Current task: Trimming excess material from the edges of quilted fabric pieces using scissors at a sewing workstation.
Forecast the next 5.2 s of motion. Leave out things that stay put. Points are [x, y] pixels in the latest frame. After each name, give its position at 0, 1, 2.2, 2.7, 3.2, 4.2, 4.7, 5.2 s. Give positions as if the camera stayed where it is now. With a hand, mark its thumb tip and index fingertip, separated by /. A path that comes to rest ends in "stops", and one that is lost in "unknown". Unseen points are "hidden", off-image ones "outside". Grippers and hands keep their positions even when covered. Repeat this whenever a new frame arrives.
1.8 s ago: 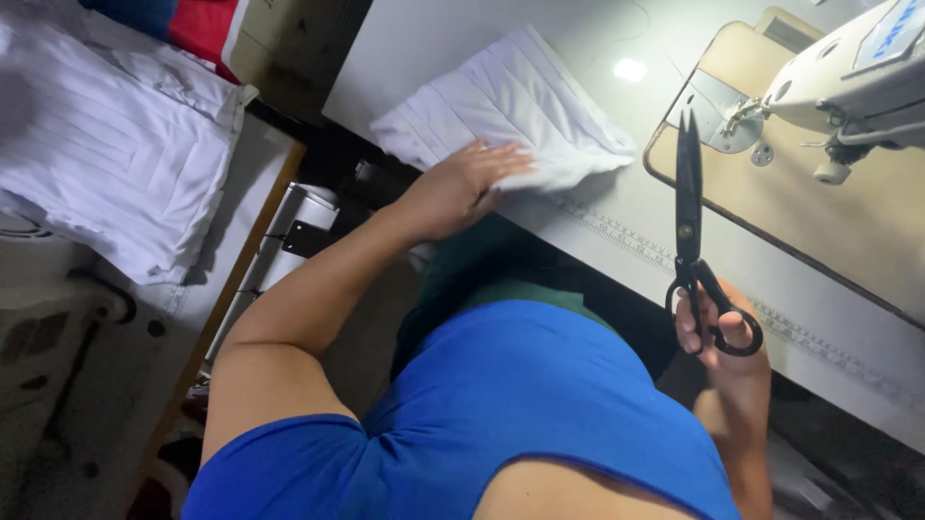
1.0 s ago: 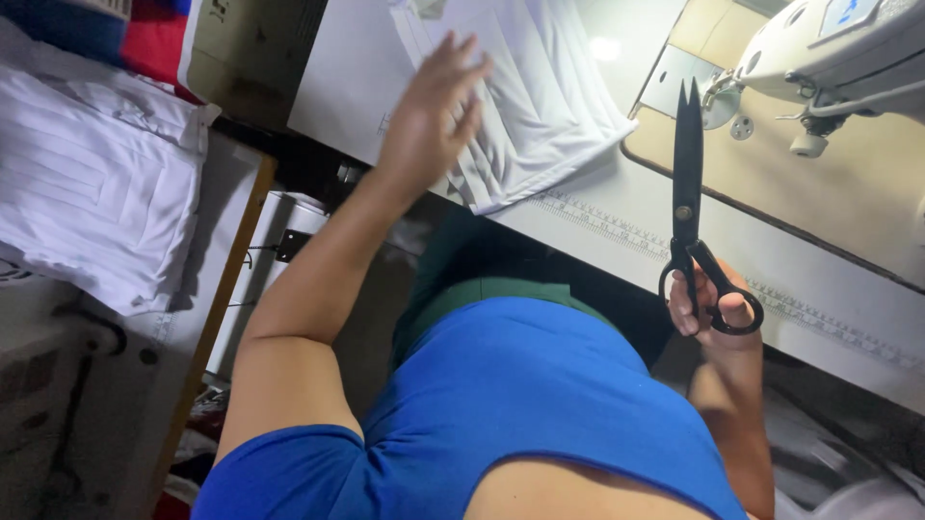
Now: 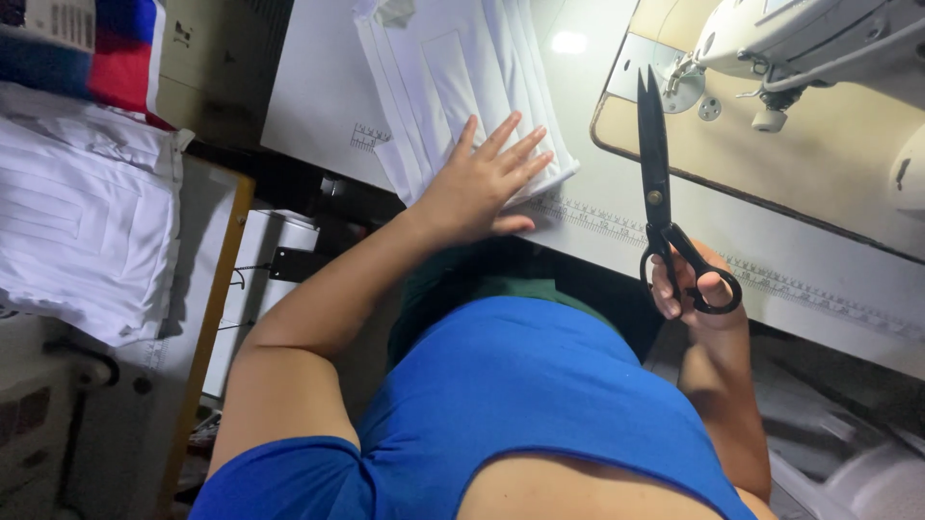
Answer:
large black scissors: [656, 196] [660, 197] [646, 201] [652, 201] [657, 199] [649, 199] [641, 207] [578, 228]
white quilted fabric piece: [462, 90] [492, 155] [483, 149] [342, 108] [482, 85] [401, 109] [400, 111] [510, 79]
left hand: [530, 230]/[549, 162] [471, 110]/[480, 99] [313, 181]/[292, 208] outside/[156, 38] [511, 153]/[510, 151] [295, 132]/[320, 114] [329, 187]/[337, 164] [480, 156]/[485, 152]
right hand: [713, 278]/[656, 252] [714, 281]/[658, 262] [703, 280]/[659, 257] [707, 281]/[653, 262] [711, 281]/[657, 262] [704, 280]/[650, 263] [700, 286]/[647, 266] [617, 285]/[601, 277]

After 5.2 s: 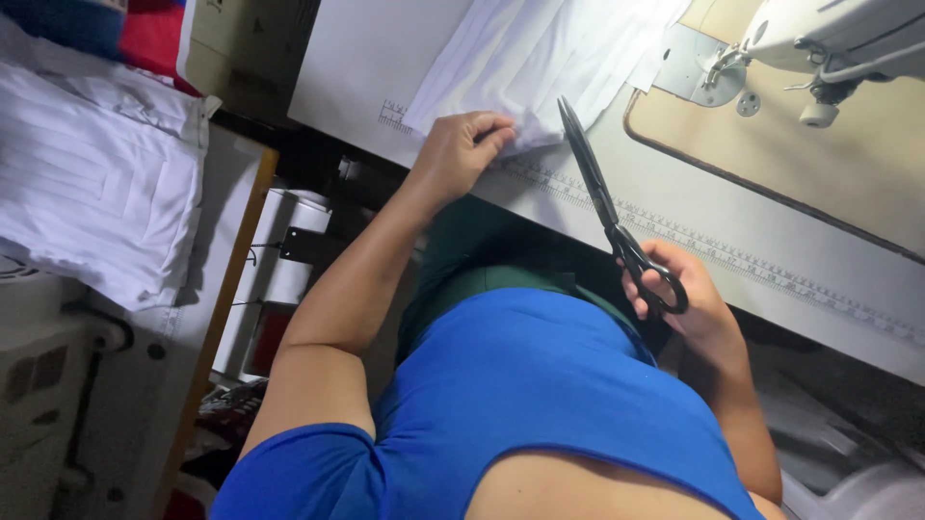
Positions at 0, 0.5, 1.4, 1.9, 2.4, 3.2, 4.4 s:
large black scissors: [608, 215] [606, 210] [621, 222] [577, 221] [569, 220] [611, 243] [593, 248]
white quilted fabric piece: [546, 61] [542, 60] [544, 57] [542, 52] [539, 57] [532, 73] [534, 74]
left hand: [514, 137]/[518, 132] [533, 150]/[543, 122] [521, 121]/[517, 124] [516, 123]/[511, 118] [511, 131]/[507, 133] [513, 162]/[510, 160] [519, 169]/[511, 166]
right hand: [646, 275]/[627, 267] [646, 263]/[620, 262] [674, 300]/[631, 280] [647, 284]/[598, 282] [630, 280]/[603, 279] [675, 315]/[632, 298] [665, 315]/[624, 308]

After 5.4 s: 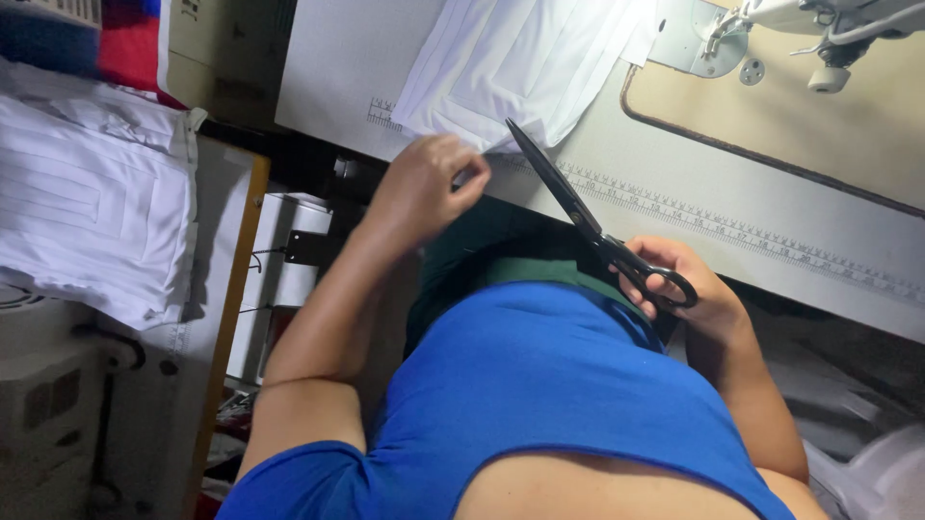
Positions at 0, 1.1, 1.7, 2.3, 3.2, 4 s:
large black scissors: [587, 222] [600, 243] [590, 246] [589, 248] [595, 241] [661, 230]
white quilted fabric piece: [523, 58] [518, 74] [512, 74] [510, 74] [511, 72] [522, 54]
left hand: [488, 183]/[478, 176] [520, 168]/[521, 161] [515, 165]/[507, 168] [509, 184]/[506, 184] [478, 217]/[469, 211] [494, 177]/[544, 139]
right hand: [653, 281]/[620, 274] [656, 322]/[651, 301] [662, 315]/[632, 302] [662, 305]/[630, 301] [663, 307]/[633, 293] [710, 308]/[676, 288]

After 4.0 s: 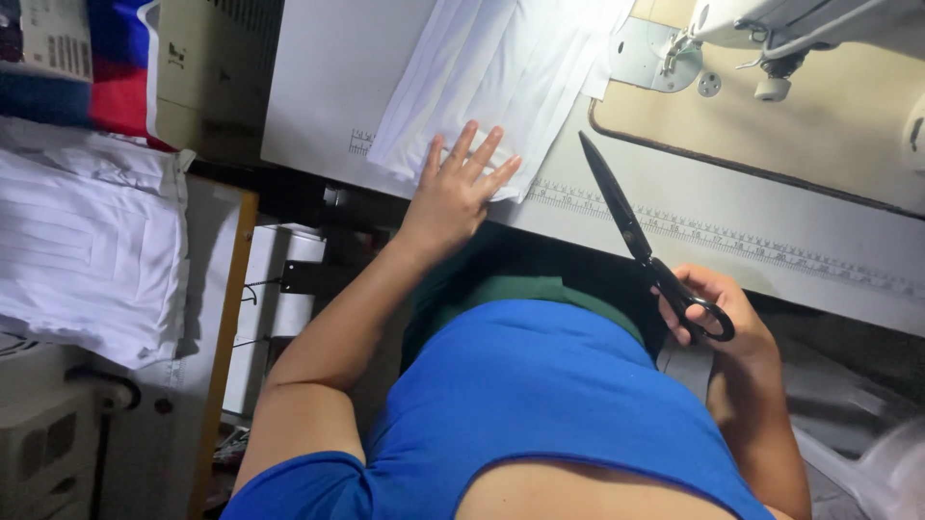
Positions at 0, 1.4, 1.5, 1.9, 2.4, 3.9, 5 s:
large black scissors: [636, 240] [609, 209] [601, 201] [580, 151] [579, 139] [576, 120] [571, 92]
white quilted fabric piece: [491, 84] [489, 90] [486, 84] [486, 82] [485, 88] [483, 105] [483, 109]
left hand: [474, 199]/[518, 160] [538, 203]/[553, 155] [544, 192]/[556, 142] [536, 188]/[548, 135] [544, 206]/[560, 152] [541, 228]/[562, 175] [537, 236]/[558, 185]
right hand: [688, 313]/[656, 295] [643, 275]/[620, 280] [634, 264]/[611, 270] [602, 209]/[581, 225] [588, 202]/[580, 220] [576, 178]/[577, 193] [576, 148]/[574, 168]

